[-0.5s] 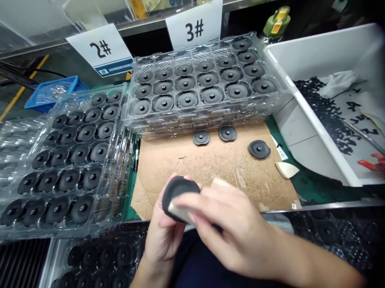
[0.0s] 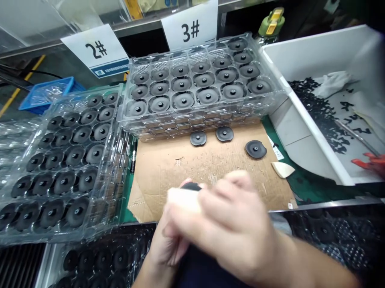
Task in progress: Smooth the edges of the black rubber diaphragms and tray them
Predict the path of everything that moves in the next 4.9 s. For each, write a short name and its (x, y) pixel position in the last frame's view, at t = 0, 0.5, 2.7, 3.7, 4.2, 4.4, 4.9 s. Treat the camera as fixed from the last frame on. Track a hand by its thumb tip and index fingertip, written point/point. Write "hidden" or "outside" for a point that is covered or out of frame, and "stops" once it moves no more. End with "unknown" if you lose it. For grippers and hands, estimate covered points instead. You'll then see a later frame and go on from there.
black rubber diaphragm: (181, 211) (184, 225) hidden (171, 208) (183, 209) (186, 218) (176, 214)
white wedge-shaped sanding sponge: (183, 200) (178, 189) (167, 199) (165, 187) (203, 201) (160, 218) (194, 166)
right hand: (200, 221)/(181, 213) (191, 198)/(170, 186) (179, 201)/(159, 207) (180, 206)/(162, 191) (206, 211)/(188, 203) (184, 211)/(163, 217) (191, 166)/(183, 162)

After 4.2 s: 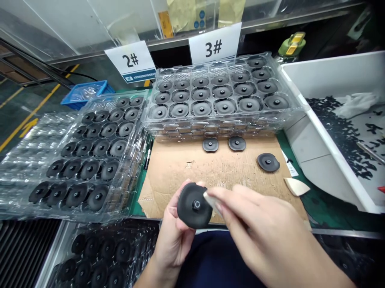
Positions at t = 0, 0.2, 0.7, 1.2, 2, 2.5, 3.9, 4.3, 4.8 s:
black rubber diaphragm: (195, 206) (196, 216) (188, 210) (162, 204) (167, 212) (179, 229) (222, 213) (219, 215) (207, 212)
white wedge-shaped sanding sponge: (213, 202) (172, 211) (204, 170) (193, 183) stops
left hand: (190, 217)/(189, 186) (188, 209)/(195, 190) (172, 215)/(192, 187) (145, 198)/(173, 186) (180, 228)/(148, 182) (190, 262)/(174, 184) (234, 245)/(217, 177) (230, 248)/(215, 179) (218, 247)/(203, 182)
right hand: (218, 209)/(201, 200) (200, 205)/(179, 209) (202, 169)/(195, 164) (200, 179)/(194, 176) (175, 214)/(170, 204) (188, 239)/(187, 231) (232, 225)/(230, 226) (228, 227)/(227, 224) (217, 221)/(216, 213)

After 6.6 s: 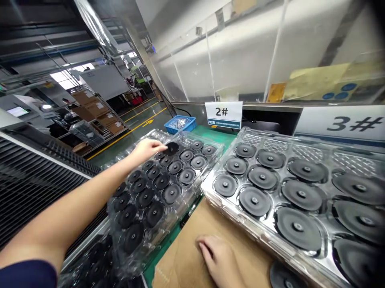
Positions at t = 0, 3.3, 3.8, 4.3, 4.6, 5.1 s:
black rubber diaphragm: (171, 148) (187, 141) stops

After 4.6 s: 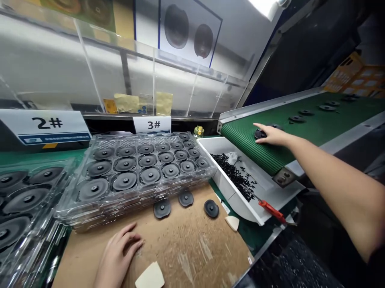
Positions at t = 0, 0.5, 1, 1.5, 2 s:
white wedge-shaped sanding sponge: (150, 277) (150, 277) (150, 277) (150, 280) outside
black rubber diaphragm: (260, 135) (220, 275) outside outside outside
left hand: (144, 241)/(139, 242) (138, 263)/(137, 261) unknown
right hand: (254, 138)/(254, 124) outside/(202, 261) outside outside/(145, 268) outside

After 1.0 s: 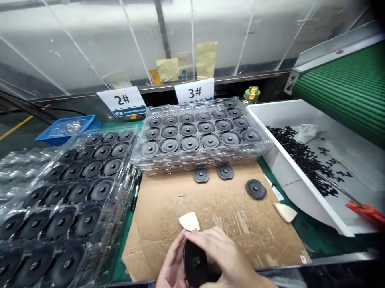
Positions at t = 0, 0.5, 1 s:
white wedge-shaped sanding sponge: (189, 222) (189, 221) (188, 240)
black rubber diaphragm: (196, 262) (160, 243) (164, 240)
right hand: outside/(187, 236) (190, 229)/(185, 212) (190, 235)/(182, 231)

